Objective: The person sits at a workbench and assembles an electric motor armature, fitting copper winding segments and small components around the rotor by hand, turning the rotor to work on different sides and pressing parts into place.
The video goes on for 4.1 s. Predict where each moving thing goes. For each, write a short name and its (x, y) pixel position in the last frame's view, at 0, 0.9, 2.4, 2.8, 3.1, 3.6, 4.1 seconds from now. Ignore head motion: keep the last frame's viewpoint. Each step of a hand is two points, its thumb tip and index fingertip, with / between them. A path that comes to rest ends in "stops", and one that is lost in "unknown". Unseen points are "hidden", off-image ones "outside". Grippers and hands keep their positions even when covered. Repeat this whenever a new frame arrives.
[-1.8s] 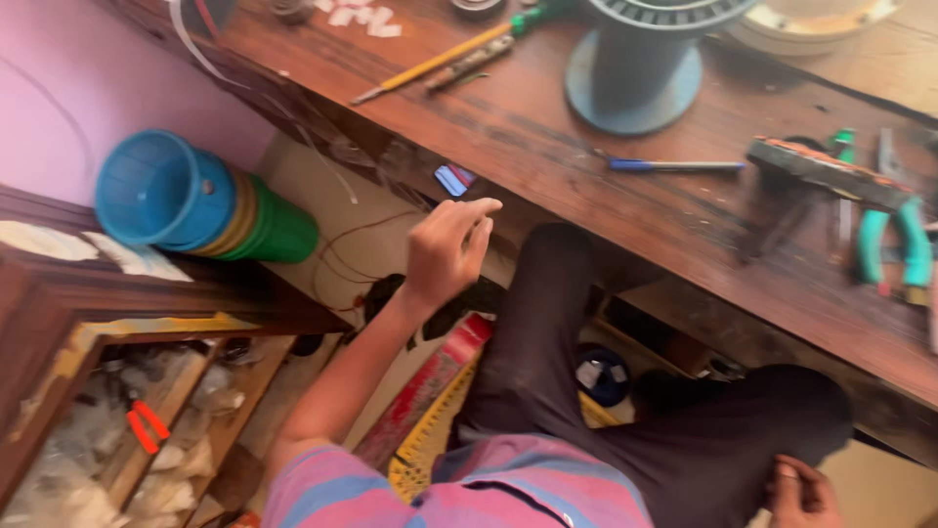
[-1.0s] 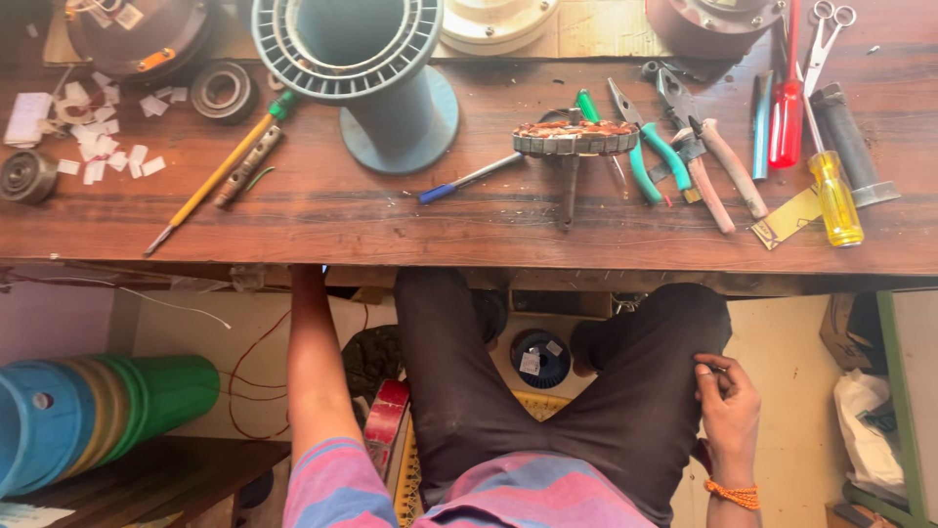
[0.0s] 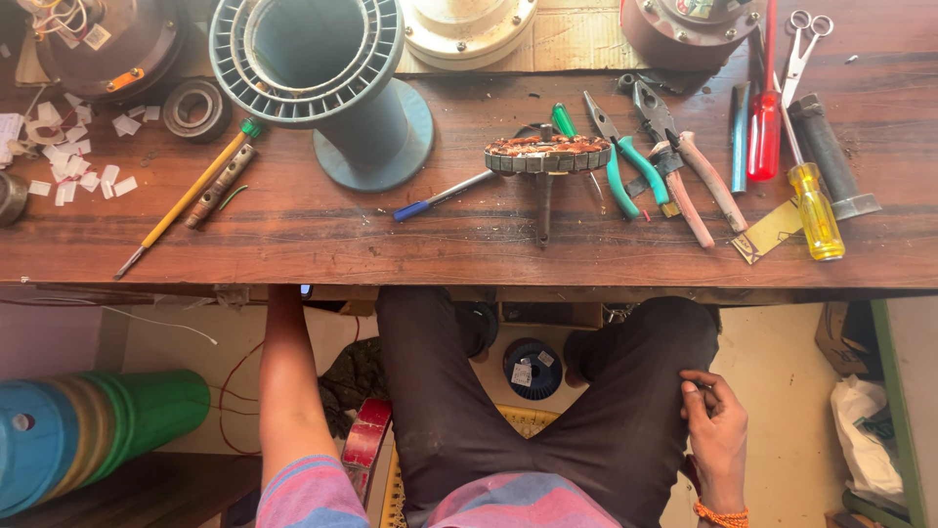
copper-wound motor armature: (547, 155) (547, 155) (547, 155) (547, 155) (547, 155) (542, 105) (540, 108)
left hand: (312, 222)/(299, 214) (316, 209)/(302, 199) (405, 338)/(401, 333) (412, 341)/(422, 334) (383, 329)/(392, 315) (536, 154)/(570, 114) (521, 163)/(546, 136)
right hand: (683, 384)/(681, 375) (671, 362)/(670, 353) (735, 363)/(726, 341) (707, 338)/(707, 327) (744, 386)/(749, 371) (557, 156)/(555, 135) (572, 158)/(559, 129)

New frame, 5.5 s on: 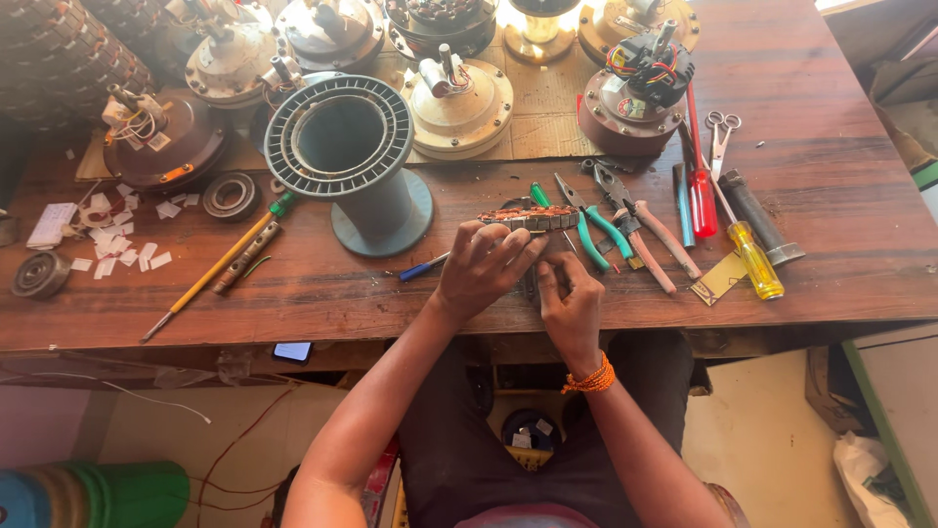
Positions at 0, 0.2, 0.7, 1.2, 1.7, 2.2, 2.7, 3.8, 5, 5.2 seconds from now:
left hand: (522, 252)/(539, 235) (523, 249)/(533, 240) (528, 241)/(517, 245) (532, 237)/(522, 239) (541, 242)/(530, 179) (530, 249)/(550, 231) (530, 250)/(531, 248) (532, 241)/(525, 240) (535, 254)/(548, 243) (532, 253)/(540, 243)
right hand: (541, 263)/(542, 263) (542, 277)/(543, 273) (538, 214)/(543, 208) (538, 185)/(538, 183) (560, 234)/(565, 228) (555, 261)/(557, 261) (568, 268)/(574, 266) (542, 192)/(542, 189) (558, 264)/(559, 263) (568, 271)/(566, 265)

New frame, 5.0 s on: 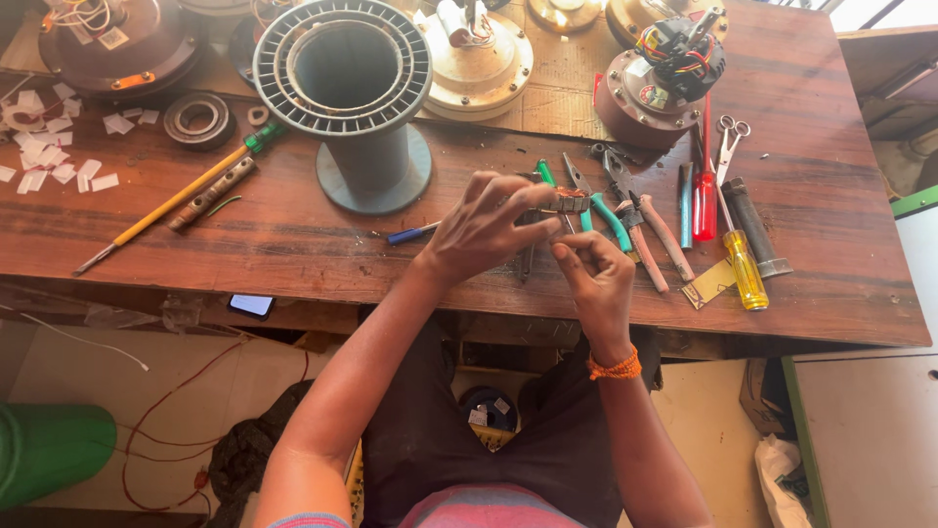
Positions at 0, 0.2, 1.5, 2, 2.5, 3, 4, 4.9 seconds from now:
left hand: (536, 234)/(553, 225) (531, 233)/(542, 224) (557, 225)/(564, 167) (542, 224)/(546, 176) (542, 222)/(547, 178) (528, 232)/(539, 224) (534, 217)/(527, 219) (538, 223)/(556, 202)
right hand: (555, 248)/(556, 247) (565, 257)/(564, 250) (574, 187)/(574, 183) (573, 210)/(577, 208) (555, 229)/(555, 221) (556, 259)/(554, 249) (558, 176)/(556, 170) (543, 239)/(547, 234)

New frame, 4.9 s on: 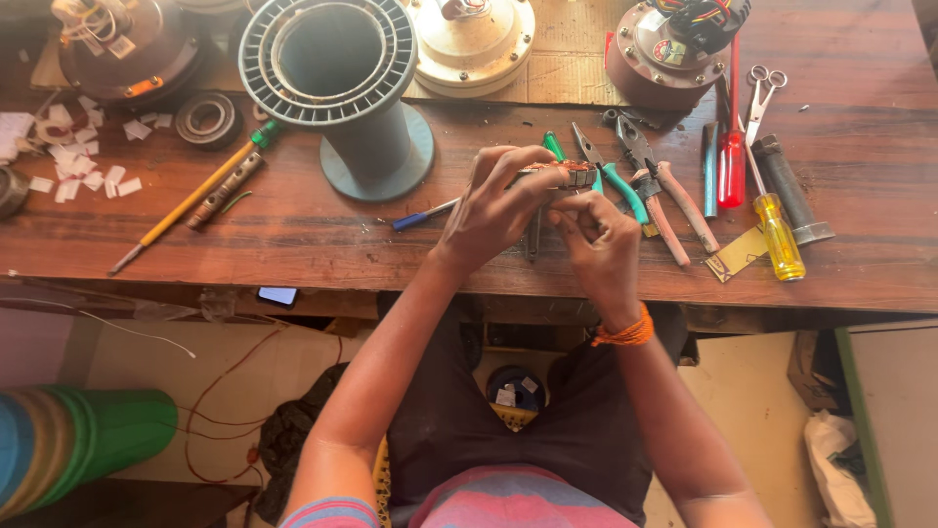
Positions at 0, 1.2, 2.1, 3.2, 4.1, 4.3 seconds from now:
left hand: (544, 197)/(560, 173) (541, 193)/(538, 203) (543, 199)/(554, 159) (529, 193)/(533, 162) (375, 199)/(409, 182) (341, 202)/(388, 192)
right hand: (552, 213)/(557, 208) (561, 134)/(562, 134) (553, 213)/(557, 208) (551, 221)/(556, 216) (553, 244)/(552, 240) (718, 241)/(711, 244)

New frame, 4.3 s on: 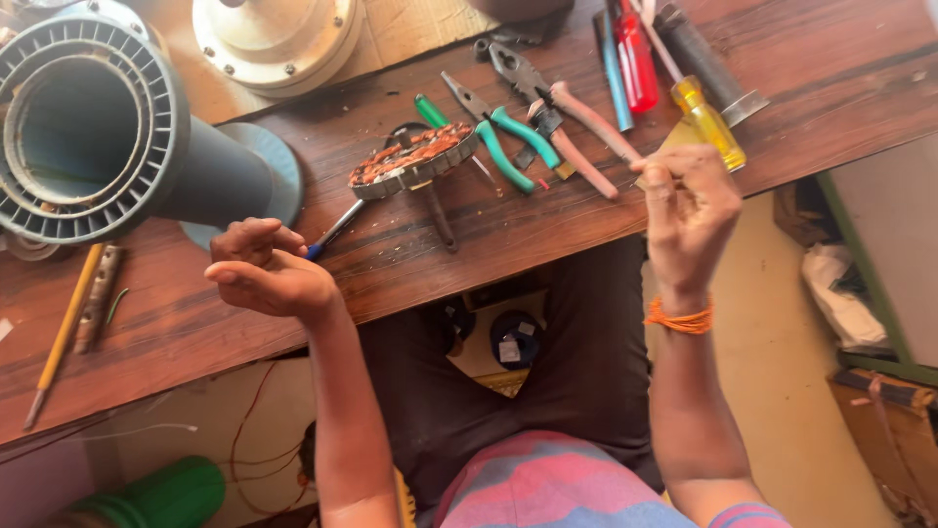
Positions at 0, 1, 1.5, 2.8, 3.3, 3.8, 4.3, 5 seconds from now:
small yellowish insulation piece: hidden (527, 294) (513, 286) (482, 312) (485, 326) (477, 307) (468, 301) (431, 246)
left hand: (211, 276)/(271, 232) (521, 307)/(511, 286) (503, 311)/(498, 293) (475, 330)/(468, 328) (478, 349)/(470, 339) (467, 319)/(459, 311) (449, 316)/(452, 303) (420, 253)/(411, 240)
right hand: (638, 161)/(633, 166) (547, 276)/(543, 263) (525, 281)/(524, 248) (488, 320)/(478, 293) (498, 320)/(498, 305) (485, 301)/(485, 287) (486, 297)/(474, 278) (450, 246)/(446, 235)

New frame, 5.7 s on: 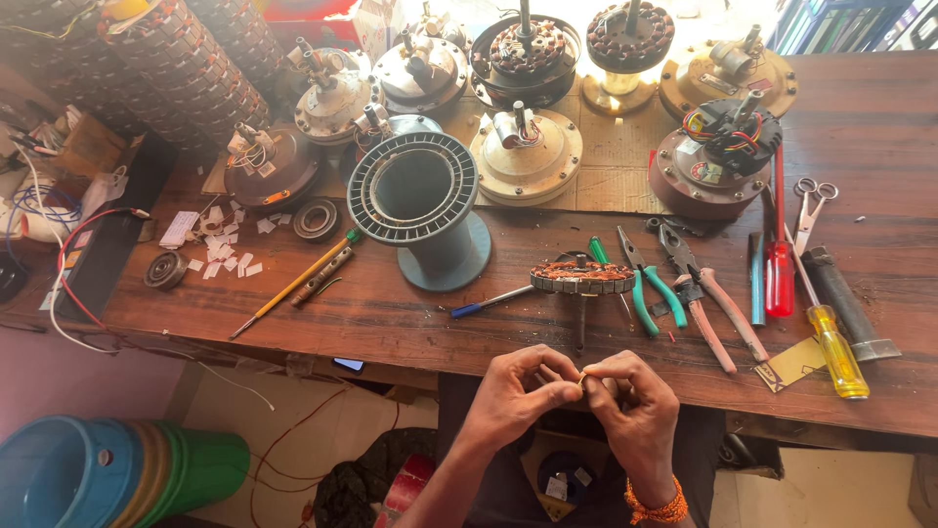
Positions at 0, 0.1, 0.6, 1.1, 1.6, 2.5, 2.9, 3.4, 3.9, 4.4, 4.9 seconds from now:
small yellowish insulation piece: (580, 378) (582, 380) (581, 384) (582, 371) (580, 392) (568, 297) (570, 296) (569, 297) (571, 294) (571, 291) (580, 287)
left hand: (579, 392)/(575, 379) (587, 397)/(578, 377) (564, 373)/(585, 374) (585, 377)/(573, 364) (574, 403)/(571, 368) (562, 312)/(563, 285) (561, 307)/(564, 280) (567, 308)/(565, 282) (569, 308)/(566, 277) (568, 299)/(565, 267) (567, 305)/(572, 284)
right hand: (589, 378)/(590, 373) (590, 376)/(591, 371) (597, 380)/(597, 376) (589, 383)/(591, 376) (587, 391)/(585, 345) (658, 402)/(641, 397) (679, 417)/(651, 410) (699, 423)/(665, 418) (697, 395)/(669, 385) (569, 307)/(579, 279) (573, 299)/(597, 283)

